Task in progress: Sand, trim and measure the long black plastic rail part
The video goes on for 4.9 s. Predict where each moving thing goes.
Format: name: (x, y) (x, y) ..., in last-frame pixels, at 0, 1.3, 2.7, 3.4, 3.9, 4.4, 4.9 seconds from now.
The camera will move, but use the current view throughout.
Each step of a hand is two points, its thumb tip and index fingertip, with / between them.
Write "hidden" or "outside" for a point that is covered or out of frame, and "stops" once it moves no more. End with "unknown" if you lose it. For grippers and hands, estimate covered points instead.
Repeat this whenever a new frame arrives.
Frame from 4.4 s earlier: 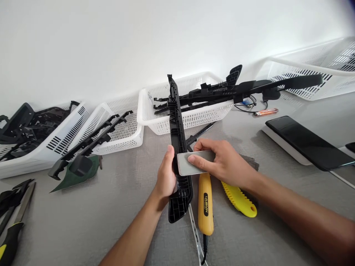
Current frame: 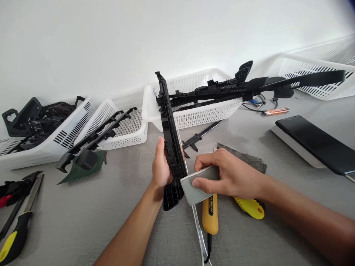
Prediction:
long black plastic rail: hidden (180, 123) (181, 122) (183, 123) (183, 123) (180, 123) (173, 122)
gray sanding block: (200, 185) (201, 167) (201, 162) (202, 166) (204, 161) (202, 168) (198, 171)
right hand: (192, 181)/(205, 179) (193, 163)/(206, 164) (193, 159)/(204, 161) (194, 162)/(205, 163) (195, 158)/(207, 160) (194, 166)/(205, 163) (189, 170)/(199, 165)

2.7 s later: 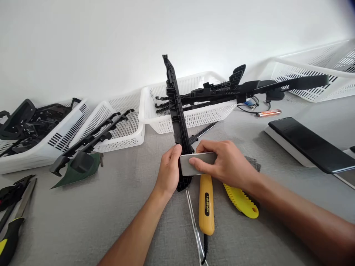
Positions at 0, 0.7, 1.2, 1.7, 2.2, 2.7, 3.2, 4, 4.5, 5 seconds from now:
long black plastic rail: (178, 124) (180, 125) (180, 126) (177, 125) (170, 125) (173, 126) (170, 126) (164, 127) (162, 127) (165, 125)
gray sanding block: (198, 164) (199, 168) (201, 163) (198, 170) (195, 172) (191, 180) (192, 179) (194, 184) (191, 184) (207, 160)
left hand: (182, 142)/(177, 160) (183, 142)/(179, 159) (182, 141)/(180, 160) (179, 141)/(184, 155) (172, 138)/(185, 149) (156, 139)/(190, 148) (154, 139)/(188, 148) (151, 140)/(183, 145) (153, 141)/(183, 148) (160, 138)/(185, 148)
right hand: (190, 161)/(201, 163) (191, 164)/(202, 164) (191, 159)/(203, 162) (190, 168)/(201, 165) (186, 172)/(195, 166) (183, 175)/(195, 173) (184, 176)/(196, 175) (185, 173)/(200, 177) (184, 171)/(195, 176) (197, 152)/(213, 155)

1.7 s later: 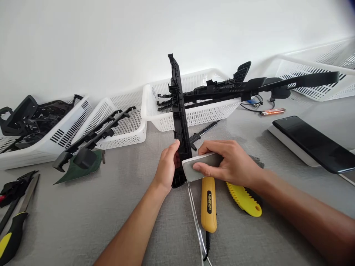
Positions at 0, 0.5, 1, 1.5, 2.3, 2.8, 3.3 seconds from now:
long black plastic rail: (180, 122) (172, 121) (176, 123) (173, 123) (167, 124) (165, 124) (167, 122)
gray sanding block: (201, 167) (197, 169) (194, 177) (195, 176) (196, 181) (194, 181) (209, 157)
left hand: (182, 138)/(186, 153) (174, 135)/(188, 147) (159, 136)/(193, 145) (156, 135)/(190, 146) (153, 137)/(186, 143) (155, 137)/(185, 145) (162, 134)/(187, 145)
right hand: (193, 165)/(204, 162) (188, 169)/(198, 163) (186, 172)/(197, 170) (186, 173)/(199, 172) (187, 170)/(203, 174) (186, 168)/(198, 173) (200, 149)/(216, 153)

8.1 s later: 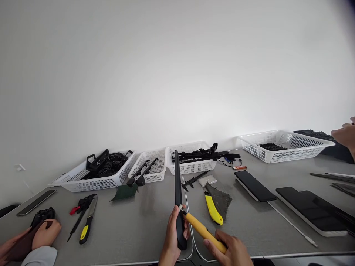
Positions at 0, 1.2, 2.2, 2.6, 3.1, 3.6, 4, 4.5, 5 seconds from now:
long black plastic rail: (179, 198) (183, 196) (192, 197) (193, 195) (193, 193) (196, 194) (196, 194) (193, 196) (189, 196)
yellow corded trimming tool: (204, 232) (205, 225) (212, 212) (214, 204) (213, 189) (216, 178) (217, 178) (215, 185) (218, 177)
left hand: (176, 206)/(186, 206) (180, 205)/(189, 218) (191, 211)/(195, 214) (191, 213)/(195, 212) (191, 213)/(195, 213) (192, 217)/(197, 214) (192, 217)/(198, 214) (193, 217)/(197, 215) (190, 213)/(195, 211)
right hand: (202, 240)/(217, 252) (204, 235)/(216, 247) (211, 219)/(216, 234) (211, 209)/(221, 223) (210, 191)/(220, 205) (214, 184)/(223, 198) (214, 183)/(223, 197) (213, 191)/(225, 205) (217, 182)/(226, 197)

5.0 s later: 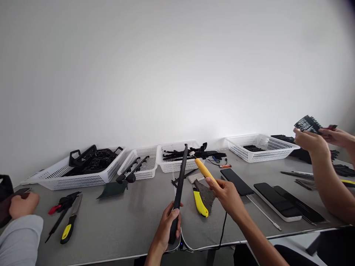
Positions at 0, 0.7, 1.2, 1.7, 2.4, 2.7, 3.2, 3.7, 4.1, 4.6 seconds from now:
long black plastic rail: (179, 192) (178, 192) (175, 195) (175, 195) (186, 195) (188, 196) (189, 196) (180, 195) (172, 198) (172, 197)
yellow corded trimming tool: (206, 174) (206, 181) (197, 227) (196, 227) (208, 198) (215, 185) (214, 184) (199, 220) (197, 218) (192, 218)
left hand: (179, 208)/(183, 207) (176, 205)/(183, 207) (170, 201)/(182, 207) (170, 201)/(182, 208) (180, 205)/(187, 213) (182, 207)/(189, 214) (181, 207)/(189, 214) (174, 203)/(182, 213) (170, 201)/(179, 202) (173, 202)/(178, 200)
right hand: (205, 178)/(212, 192) (206, 187)/(211, 202) (195, 234)/(209, 245) (197, 237)/(212, 245) (206, 205)/(217, 217) (213, 190)/(223, 203) (212, 189)/(222, 202) (197, 230)/(209, 238) (196, 226)/(201, 232) (200, 222)/(201, 218)

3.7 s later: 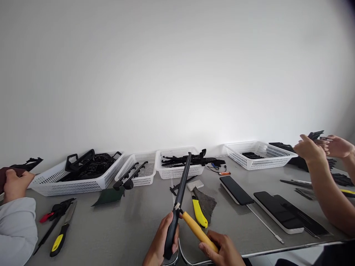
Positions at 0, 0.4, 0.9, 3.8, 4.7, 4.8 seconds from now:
long black plastic rail: (179, 203) (171, 206) (171, 205) (169, 222) hidden hidden
yellow corded trimming tool: (198, 231) (196, 228) (191, 228) (191, 232) stops
dark gray cloth: (206, 204) (206, 204) (206, 204) (170, 207) (177, 226) (177, 226)
left hand: (172, 211)/(181, 222) (169, 210)/(177, 210) (172, 211)/(177, 209) (116, 213)/(122, 200) unknown
right hand: (196, 242)/(209, 251) (195, 238)/(201, 244) (199, 232)/(200, 229) (171, 200)/(172, 186) (185, 196)/(182, 187) (187, 193)/(179, 185)

